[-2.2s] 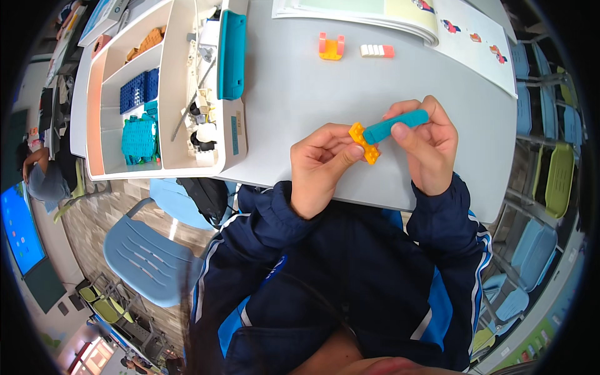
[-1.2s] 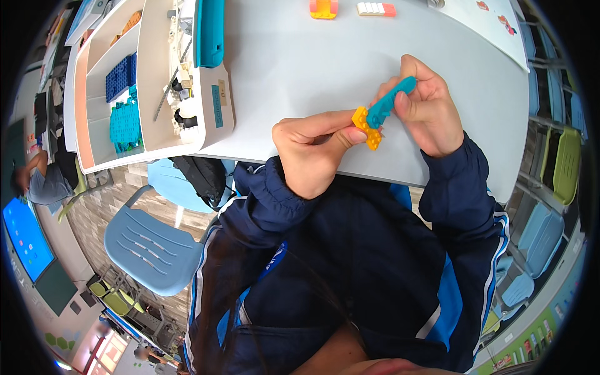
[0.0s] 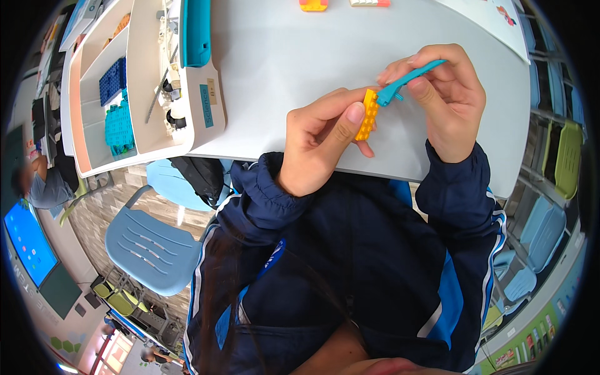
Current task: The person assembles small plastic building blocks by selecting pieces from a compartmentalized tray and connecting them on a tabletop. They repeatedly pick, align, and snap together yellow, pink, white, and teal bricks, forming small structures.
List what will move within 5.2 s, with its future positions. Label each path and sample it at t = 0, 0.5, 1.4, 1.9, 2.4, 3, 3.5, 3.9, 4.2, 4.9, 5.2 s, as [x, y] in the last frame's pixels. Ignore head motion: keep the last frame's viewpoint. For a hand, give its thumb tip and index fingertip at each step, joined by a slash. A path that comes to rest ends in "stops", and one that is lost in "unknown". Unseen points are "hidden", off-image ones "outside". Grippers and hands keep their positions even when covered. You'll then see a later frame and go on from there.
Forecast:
teal brick separator: [408, 79] [412, 80] [400, 81] [397, 72] [396, 77] [393, 75] [394, 73] [404, 74] [397, 80] [398, 77] [393, 81]
yellow studded plate: [366, 115] [373, 120] [384, 132] [379, 121] [380, 126] [381, 126] [381, 122] [374, 119] [377, 128] [374, 119] [378, 128]
left hand: [361, 109]/[379, 93] [385, 141]/[390, 95] [391, 164]/[389, 119] [393, 153]/[384, 107] [387, 157]/[380, 103] [388, 155]/[382, 107] [388, 155]/[379, 100] [368, 109]/[387, 115] [380, 112]/[384, 129] [373, 106]/[381, 115] [378, 118]/[379, 129]
right hand: [407, 82]/[410, 57] [411, 79]/[415, 62] [399, 75]/[399, 72] [411, 60]/[392, 72] [408, 60]/[388, 85] [402, 56]/[387, 83] [408, 59]/[389, 82] [415, 65]/[396, 83] [409, 69]/[391, 92] [415, 70]/[387, 83] [406, 72]/[385, 92]

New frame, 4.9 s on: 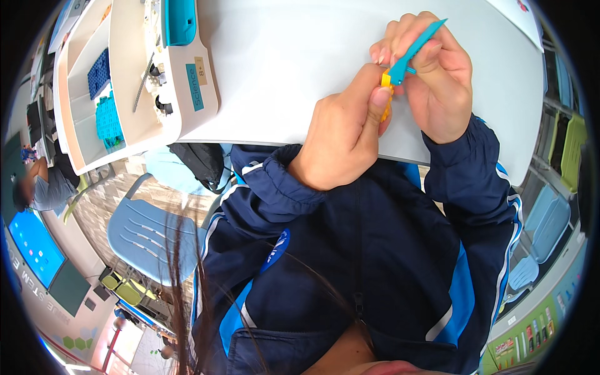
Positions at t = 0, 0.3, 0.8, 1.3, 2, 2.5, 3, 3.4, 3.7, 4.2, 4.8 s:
teal brick separator: [414, 50] [408, 54] [425, 21] [396, 54] [407, 49] [400, 70] [389, 60] [382, 81] [379, 81] [379, 81] [390, 65]
yellow studded plate: [385, 96] [390, 106] [357, 73] [349, 70] [361, 71] [369, 108] [341, 84] [332, 87] [337, 92] [341, 94] [341, 81]
left hand: [386, 81]/[392, 92] [391, 94]/[390, 107] [342, 62]/[364, 46] [351, 69]/[351, 47] [363, 81]/[374, 46] [387, 121]/[382, 86] [360, 92]/[356, 64] [342, 90]/[347, 68] [349, 95]/[354, 78] [354, 97]/[358, 83] [345, 81]/[352, 63]
right hand: [436, 43]/[401, 56] [425, 44]/[399, 66] [455, 8]/outside [397, 43]/[390, 41] [415, 47]/[408, 35] [407, 60]/[394, 67] [398, 54]/[382, 61] [383, 73]/[374, 87] [384, 63]/[376, 87] [379, 60]/[376, 86] [395, 40]/[383, 62]

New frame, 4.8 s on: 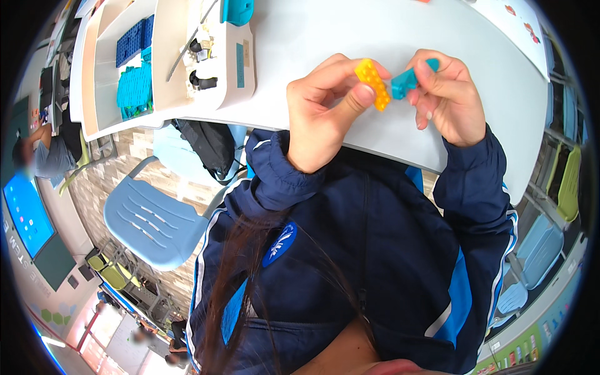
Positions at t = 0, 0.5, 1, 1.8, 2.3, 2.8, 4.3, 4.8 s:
teal brick separator: [413, 78] [409, 72] [415, 69] [412, 70] [410, 70] [414, 82] [397, 70] [428, 51]
yellow studded plate: [372, 84] [372, 77] [380, 75] [385, 84] [382, 89] [371, 86] [371, 81] [363, 70]
left hand: [376, 85]/[383, 71] [375, 81]/[360, 35] [376, 97]/[369, 37] [380, 106]/[381, 44] [378, 112]/[381, 48] [370, 102]/[372, 49] [366, 82]/[360, 50] [353, 75]/[354, 40]

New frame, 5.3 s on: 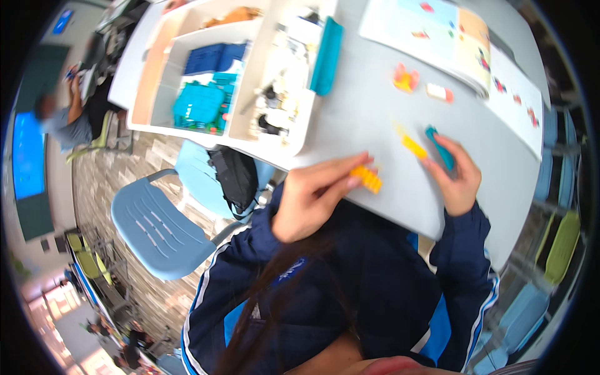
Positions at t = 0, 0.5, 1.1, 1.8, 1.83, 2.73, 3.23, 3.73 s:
teal brick separator: [441, 149] [439, 149] [444, 146] [451, 144] [453, 144] [449, 143] [449, 143] hidden
left hand: [351, 182]/[361, 151] [136, 95]/[136, 91] [162, 88]/[161, 84] [393, 159]/[406, 146] [394, 156]/[408, 143] [177, 158]/[175, 148] [170, 179]/[173, 175] [154, 87]/[154, 82]
right hand: [427, 163]/[437, 139] [432, 157]/[437, 139] [437, 151]/[439, 137] [448, 148]/[449, 138] [450, 148]/[451, 137] [477, 144]/[478, 136] [351, 31]/[330, 20] [178, 43]/[171, 44]

